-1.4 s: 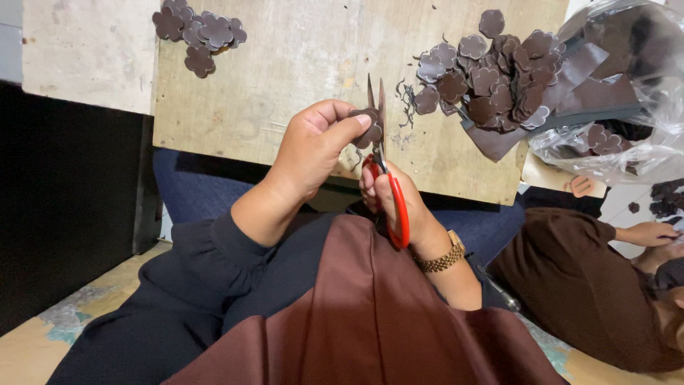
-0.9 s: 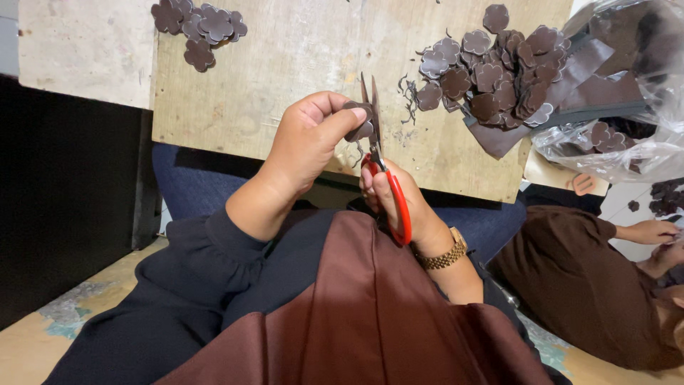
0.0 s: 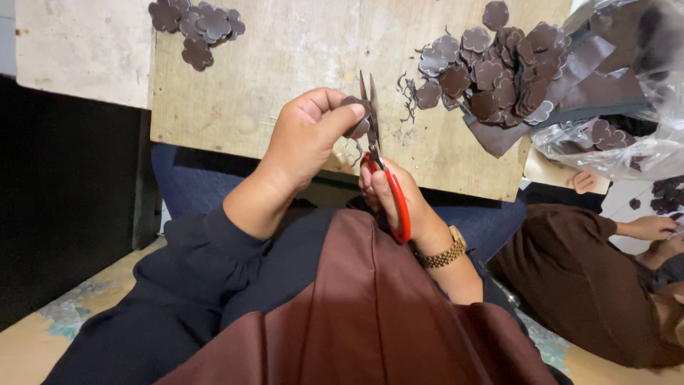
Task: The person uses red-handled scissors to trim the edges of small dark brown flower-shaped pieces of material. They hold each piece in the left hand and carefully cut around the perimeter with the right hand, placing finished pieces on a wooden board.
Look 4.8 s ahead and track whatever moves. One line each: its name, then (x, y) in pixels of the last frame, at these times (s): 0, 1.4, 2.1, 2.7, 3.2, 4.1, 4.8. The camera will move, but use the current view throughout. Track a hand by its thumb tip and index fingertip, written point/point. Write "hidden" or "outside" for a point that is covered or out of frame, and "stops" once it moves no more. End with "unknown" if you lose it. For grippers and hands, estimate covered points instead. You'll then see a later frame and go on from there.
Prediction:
dark brown flower-shaped piece: (355, 118) (353, 120) (362, 101) (366, 107) (365, 108) (359, 109) (356, 108)

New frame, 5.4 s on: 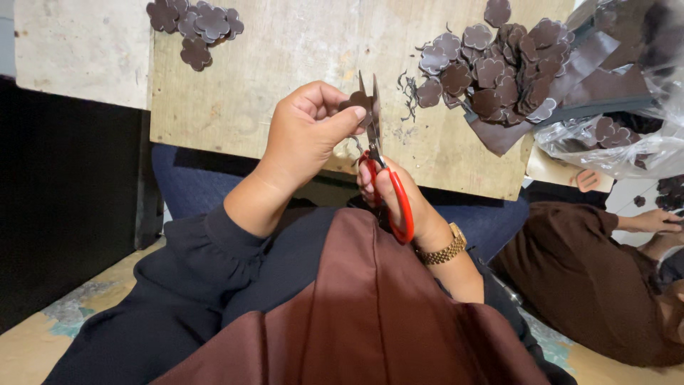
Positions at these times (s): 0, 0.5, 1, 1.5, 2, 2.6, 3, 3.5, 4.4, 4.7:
dark brown flower-shaped piece: (357, 110) (354, 108) (358, 110) (358, 110) (357, 112) (362, 116) (360, 114) (365, 117) stops
left hand: (357, 112)/(352, 109) (353, 110)/(349, 92) (357, 114)/(347, 88) (359, 114)/(347, 92) (358, 114)/(346, 93) (363, 121)/(349, 98) (363, 119)/(349, 98) (367, 121)/(358, 104) (369, 121)/(366, 118) (365, 123)/(364, 123)
right hand: (382, 172)/(366, 182) (379, 171)/(365, 185) (380, 180)/(357, 178) (380, 176)/(362, 182) (378, 176)/(362, 183) (380, 182)/(356, 178) (381, 179)/(360, 178) (383, 183)/(354, 168) (393, 188)/(357, 166) (393, 195)/(354, 168)

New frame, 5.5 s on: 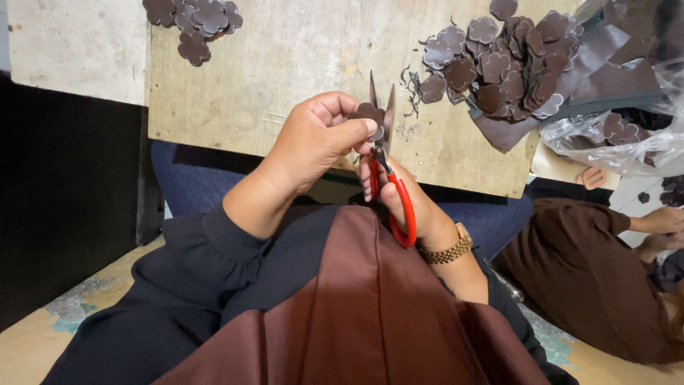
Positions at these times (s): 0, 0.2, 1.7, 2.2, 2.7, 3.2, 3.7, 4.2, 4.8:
red-handled scissors: (382, 158) (382, 158) (385, 158) (384, 156) (384, 154) (383, 154) (380, 156) (377, 157) (392, 144)
dark brown flower-shaped piece: (368, 122) (370, 126) (376, 130) (375, 128) (372, 126) (370, 125) (366, 126) (358, 125) (341, 103)
left hand: (370, 123)/(371, 121) (370, 128)/(370, 129) (374, 120)/(375, 120) (373, 118)/(374, 115) (369, 117)/(371, 114) (367, 116)/(369, 113) (362, 117)/(365, 115) (357, 113)/(360, 113) (348, 108)/(355, 89)
right hand: (390, 189)/(358, 152) (391, 188)/(357, 154) (394, 184)/(356, 160) (394, 176)/(359, 168) (389, 171)/(367, 177) (389, 171)/(369, 179) (386, 173)/(369, 185) (380, 172)/(368, 185) (383, 154)/(377, 165)

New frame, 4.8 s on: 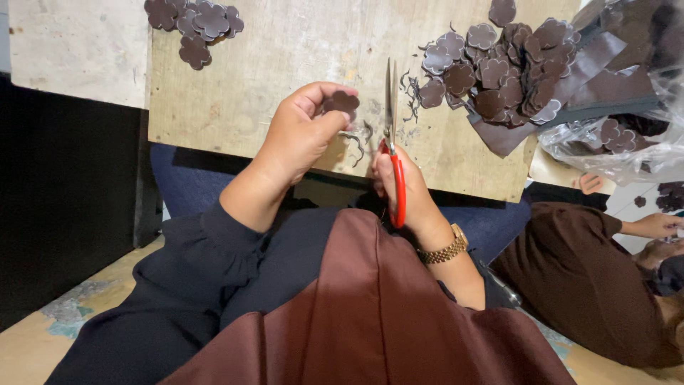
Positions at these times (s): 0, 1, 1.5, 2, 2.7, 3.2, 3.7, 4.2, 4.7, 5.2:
red-handled scissors: (391, 148) (376, 152) (379, 153) (378, 153) (460, 128) (539, 149) (530, 132) (519, 135) stops
dark brown flower-shaped piece: (341, 107) (343, 108) (352, 112) (351, 112) (268, 64) (205, 46) stops
thin dark trimming scraps: (360, 142) (360, 142) (360, 142) (360, 142) (360, 142) (360, 142) (410, 103) (406, 101) stops
left hand: (348, 112)/(355, 93) (350, 100)/(340, 100) (356, 108)/(346, 108) (356, 107)/(348, 109) (276, 69)/(256, 45) (346, 161)/(301, 74) (427, 134)/(407, 49) (430, 94)/(426, 73) (396, 113)/(370, 62) (393, 88)/(390, 84)
right hand: (382, 157)/(376, 168) (388, 193)/(353, 167) (383, 190)/(358, 167) (382, 177)/(363, 179) (452, 142)/(432, 151) (527, 154)/(502, 155) (505, 122)/(489, 134) (486, 118)/(476, 131) (481, 124)/(473, 138) (476, 123)/(477, 131)

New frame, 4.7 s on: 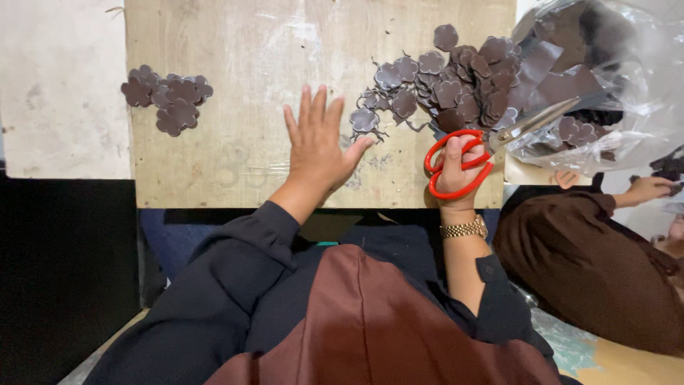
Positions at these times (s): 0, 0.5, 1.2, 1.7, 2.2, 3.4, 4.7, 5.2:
red-handled scissors: (494, 140) (492, 139) (482, 137) (480, 136) (471, 135) (454, 128) (378, 181) (378, 183)
dark brown flower-shaped piece: (364, 120) (362, 115) (344, 103) (340, 104) (343, 100) (362, 135) (350, 133) (348, 140)
left hand: (372, 141)/(339, 98) (364, 119)/(362, 115) (351, 113)/(337, 82) (352, 110)/(336, 88) (329, 106)/(325, 81) (349, 147)/(350, 121) (350, 137)/(338, 128) (354, 145)/(336, 145)
right hand: (454, 137)/(450, 151) (450, 136)/(453, 144) (439, 135)/(442, 141) (435, 133)/(436, 142) (428, 136)/(426, 146) (398, 156)/(416, 152) (387, 226)/(350, 182) (396, 232)/(350, 190)

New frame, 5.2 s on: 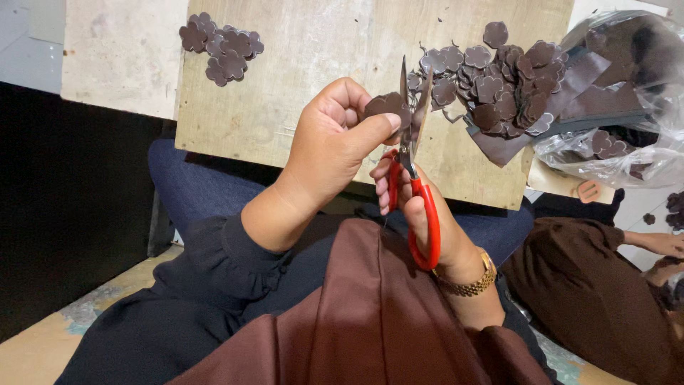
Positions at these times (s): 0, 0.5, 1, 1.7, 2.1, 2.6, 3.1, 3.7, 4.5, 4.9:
right hand: (420, 205)/(376, 166) (424, 198)/(381, 188) (430, 202)/(382, 193) (422, 204)/(374, 179) (420, 204)/(375, 184) (417, 194)/(387, 197) (409, 188)/(388, 200) (412, 202)/(374, 182) (412, 197)/(377, 193) (410, 197)/(382, 199)

